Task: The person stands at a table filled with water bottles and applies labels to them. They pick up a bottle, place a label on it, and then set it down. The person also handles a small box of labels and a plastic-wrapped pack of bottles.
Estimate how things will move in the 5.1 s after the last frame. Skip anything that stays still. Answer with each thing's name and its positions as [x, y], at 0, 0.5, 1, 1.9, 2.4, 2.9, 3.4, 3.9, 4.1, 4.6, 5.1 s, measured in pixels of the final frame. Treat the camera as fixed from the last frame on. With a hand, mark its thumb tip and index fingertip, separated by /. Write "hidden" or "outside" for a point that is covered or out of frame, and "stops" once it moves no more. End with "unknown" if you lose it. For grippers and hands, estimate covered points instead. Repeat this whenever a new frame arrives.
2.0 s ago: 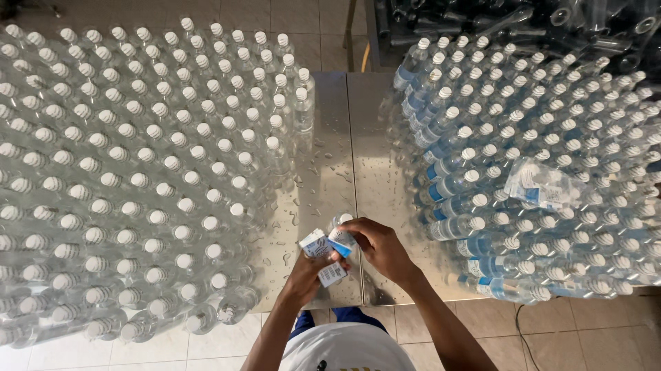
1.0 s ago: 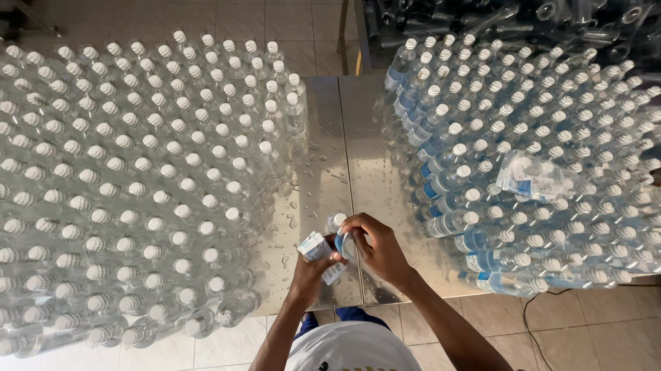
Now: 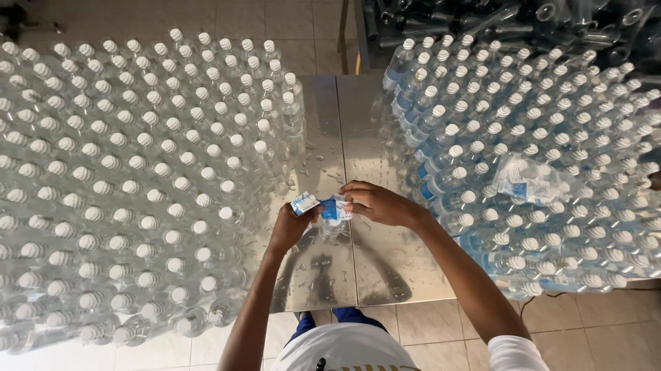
stack of blue and white labels: [306, 207] [308, 218] [301, 227] [290, 265] [298, 266] [285, 287] [298, 286] [275, 297] [260, 305] [287, 288] [302, 275]
clear water bottle with white cap: [333, 223] [333, 223] [332, 222] [332, 226] [328, 227] [329, 228] [416, 245] [455, 247] stops
clear water bottle with white cap: [240, 216] [240, 216] [240, 216] [240, 216] [240, 216] [240, 216] [240, 216] [240, 216] [240, 216] [318, 241] [332, 249]
blue and white sleeve label: [336, 209] [334, 222] [331, 225] [329, 229] [326, 231] [327, 230] [411, 245] [444, 248] stops
left hand: [319, 210]/[318, 219] [321, 226]/[317, 233] [316, 230]/[314, 241] [302, 256]/[307, 250] [302, 256]/[307, 242] [288, 275]/[293, 262] [302, 276]/[305, 266] [276, 288]/[279, 278] [261, 293]/[265, 284] [287, 273]/[294, 268] [307, 262]/[311, 257]
right hand: [344, 209]/[350, 208] [340, 235]/[343, 222] [330, 239]/[330, 201] [323, 241]/[335, 215] [335, 253]/[341, 238] [319, 243]/[348, 213] [398, 246]/[432, 241] [342, 252]/[366, 243] [241, 243]/[255, 210] [308, 245]/[328, 227] [310, 277]/[322, 265]

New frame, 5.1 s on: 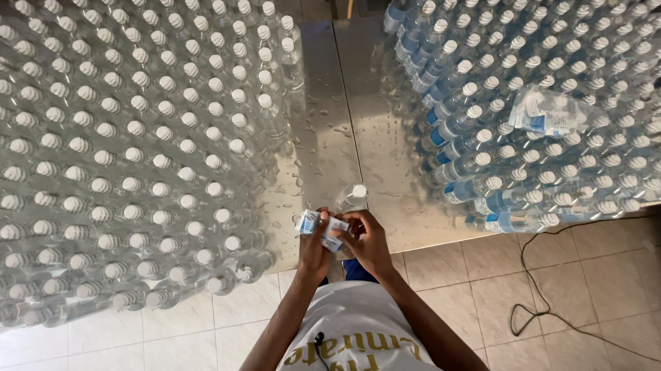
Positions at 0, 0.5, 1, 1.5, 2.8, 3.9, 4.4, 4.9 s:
stack of blue and white labels: [322, 228] [322, 232] [326, 238] [324, 216] [329, 198] [307, 229] [306, 234] [308, 239]
blue and white sleeve label: hidden hidden [332, 233] [350, 212] [362, 191] [348, 197] stops
left hand: [325, 216]/[328, 211] [314, 217]/[326, 214] [308, 219]/[326, 214] [341, 206]/[342, 202] [353, 198]/[349, 186] [322, 227]/[322, 219] [323, 233]/[323, 226] [325, 236]/[324, 228]
right hand: [333, 228]/[343, 216] [330, 232]/[338, 219] [344, 226]/[344, 218] [365, 202]/[360, 199] [366, 205]/[362, 185] [345, 215]/[350, 172] [340, 211]/[347, 182] [340, 212]/[348, 182]

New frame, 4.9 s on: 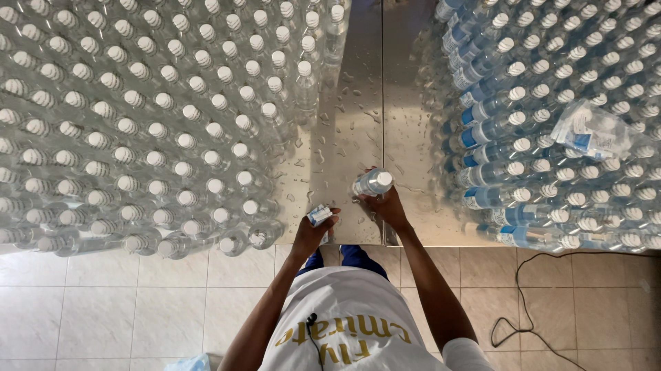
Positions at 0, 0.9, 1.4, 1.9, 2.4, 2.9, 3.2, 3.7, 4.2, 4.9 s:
stack of blue and white labels: [320, 217] [342, 226] [363, 227] [324, 252] [329, 235] [327, 218] [328, 221] [334, 214] [338, 213] [344, 168]
clear water bottle with white cap: [373, 183] [484, 218] [507, 218] stops
clear water bottle with white cap: [265, 233] [265, 233] [265, 233] [265, 233] [352, 193] [364, 188] stops
blue and white sleeve label: [369, 184] [478, 217] [492, 217] stops
blue and white sleeve label: hidden hidden hidden hidden hidden hidden [341, 226] [355, 212] [362, 212] [369, 182]
left hand: [338, 218]/[338, 210] [358, 223]/[360, 222] [368, 220]/[372, 208] [323, 239]/[326, 225] [330, 220]/[340, 213] [332, 206]/[339, 204] [332, 209]/[339, 205] [330, 193]/[346, 192] [352, 208]/[352, 201] [365, 171]/[355, 184]
right hand: [357, 197]/[370, 169] [457, 219]/[498, 219] [478, 222]/[522, 236] [335, 218]/[316, 222] [351, 193]/[363, 181] [341, 225]/[355, 213] [347, 224]/[352, 216] [369, 217]/[369, 211] [381, 207]/[374, 201] [389, 188]/[389, 187]

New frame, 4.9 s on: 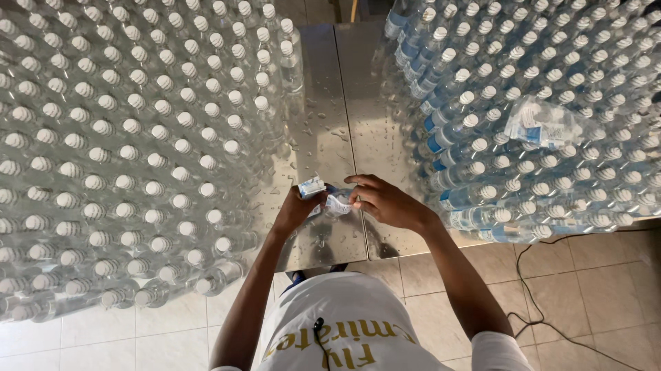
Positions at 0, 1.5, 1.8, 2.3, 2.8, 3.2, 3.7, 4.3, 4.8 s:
stack of blue and white labels: [312, 192] [294, 235] [301, 236] [321, 239] [315, 245] [324, 239] [276, 275] [297, 245] [306, 239]
clear water bottle with white cap: [338, 205] [343, 205] [367, 218] [489, 245] [501, 239] [489, 239] stops
clear water bottle with white cap: [238, 242] [238, 242] [238, 242] [238, 242] [238, 242] [238, 242] [238, 241] [325, 208] [320, 207]
blue and white sleeve label: [338, 201] [341, 207] [363, 218] [479, 243] [489, 238] [477, 238] stops
left hand: [333, 192]/[325, 205] [308, 231]/[311, 227] [316, 231]/[318, 232] [333, 236]/[338, 227] [326, 240]/[331, 230] [327, 230]/[334, 220] [273, 261]/[283, 247] [300, 232]/[308, 222] [311, 226]/[318, 218]
right hand: [355, 205]/[356, 204] [334, 222]/[349, 183] [358, 228]/[380, 204] [469, 245]/[509, 246] [483, 240]/[527, 248] [357, 226]/[356, 220] [237, 255]/[242, 224] [325, 222]/[338, 193] [324, 235]/[328, 232]

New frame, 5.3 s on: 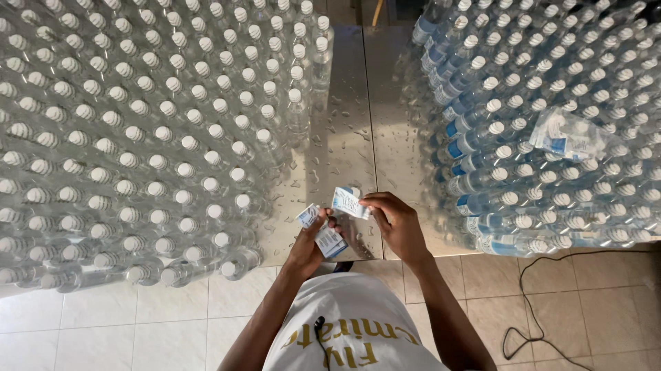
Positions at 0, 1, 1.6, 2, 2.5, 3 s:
stack of blue and white labels: [322, 231] [331, 214] [323, 197] [320, 180] [321, 183] [322, 188]
blue and white sleeve label: [351, 203] [363, 209] [352, 194] [351, 181] [351, 190] [350, 193]
left hand: [321, 211]/[332, 211] [360, 225]/[357, 211] [348, 197]/[346, 203] [343, 182]/[333, 196] [340, 188]/[332, 197] [340, 198]/[330, 206]
right hand: [370, 206]/[361, 201] [371, 196]/[357, 197] [370, 198]/[362, 199] [363, 192]/[368, 185] [360, 204]/[363, 199] [352, 209]/[352, 172]

